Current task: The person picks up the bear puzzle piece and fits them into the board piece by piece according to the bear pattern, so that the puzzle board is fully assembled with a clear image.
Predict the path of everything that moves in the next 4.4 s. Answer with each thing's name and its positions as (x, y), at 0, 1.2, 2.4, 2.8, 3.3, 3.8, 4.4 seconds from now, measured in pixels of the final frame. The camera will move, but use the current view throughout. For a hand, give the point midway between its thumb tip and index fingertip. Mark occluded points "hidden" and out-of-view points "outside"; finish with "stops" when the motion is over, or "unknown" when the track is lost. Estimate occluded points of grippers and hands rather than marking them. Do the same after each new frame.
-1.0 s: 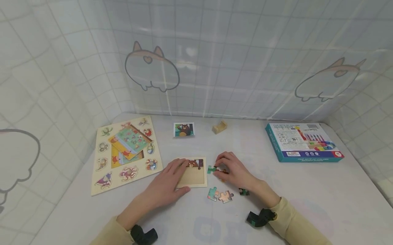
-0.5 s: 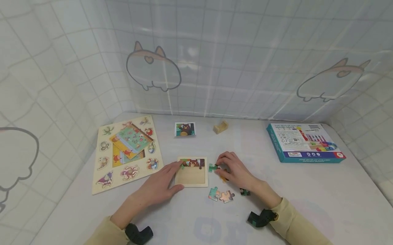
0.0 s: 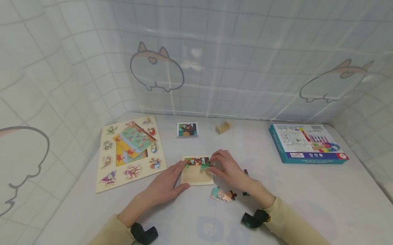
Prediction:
green jigsaw edge piece: (206, 165) (189, 168) (188, 167) hidden hidden hidden hidden
right hand: (204, 167) (185, 171) (193, 162) (193, 161) (194, 162) (194, 163) (209, 160)

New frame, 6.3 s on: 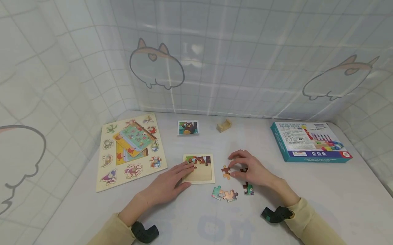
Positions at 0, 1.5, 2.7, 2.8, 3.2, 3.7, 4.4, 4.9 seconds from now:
brown and orange jigsaw piece: (227, 171) (226, 170) (222, 166) (219, 165) (204, 165) (199, 165) stops
right hand: (225, 174) (225, 172) (221, 166) (217, 166) (202, 165) (197, 166) stops

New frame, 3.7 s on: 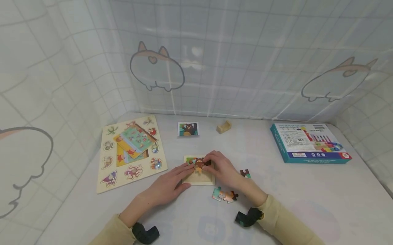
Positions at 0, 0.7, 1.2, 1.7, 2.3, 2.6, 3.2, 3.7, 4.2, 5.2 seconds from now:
right hand: (198, 167) (197, 168) (196, 169) (196, 170) (196, 171) (196, 171) (195, 171) (196, 171) (196, 171) (237, 167)

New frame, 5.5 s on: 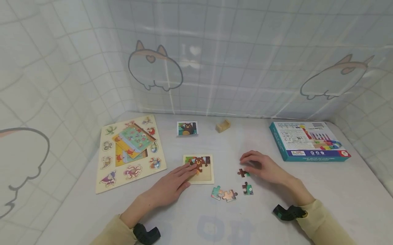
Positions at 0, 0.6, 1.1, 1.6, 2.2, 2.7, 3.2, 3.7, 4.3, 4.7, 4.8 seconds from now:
dark brown and teal jigsaw piece: (243, 173) (243, 172) (242, 172) (242, 172) (242, 171) (229, 172) (208, 169) (203, 169) stops
dark green jigsaw corner piece: (247, 189) (247, 189) (247, 189) (247, 189) (247, 189) (247, 189) (237, 188) (231, 189) stops
right hand: (238, 168) (241, 175) (240, 176) (240, 176) (239, 174) (226, 175) (205, 173) (199, 173) (200, 172) stops

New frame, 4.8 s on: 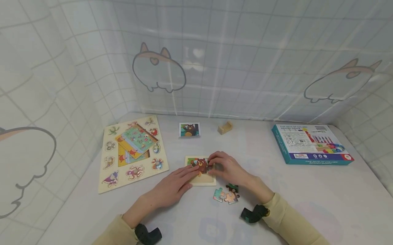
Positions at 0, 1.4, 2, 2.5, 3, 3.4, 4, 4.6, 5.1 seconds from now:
left hand: (190, 180) (197, 178) stops
right hand: (203, 171) (204, 172) (204, 172) (204, 172) (209, 169) (214, 179) (215, 197) stops

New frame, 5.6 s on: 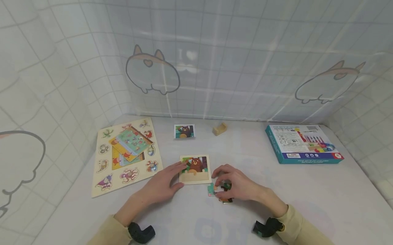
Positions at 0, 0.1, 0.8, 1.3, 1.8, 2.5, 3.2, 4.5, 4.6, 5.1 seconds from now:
teal and orange jigsaw corner piece: (213, 189) (213, 189) (214, 186) (215, 186) (202, 176) (189, 172) stops
right hand: (211, 194) (211, 194) (211, 192) (211, 190) (199, 180) (185, 177) (184, 177) (184, 177) (185, 176) (192, 169)

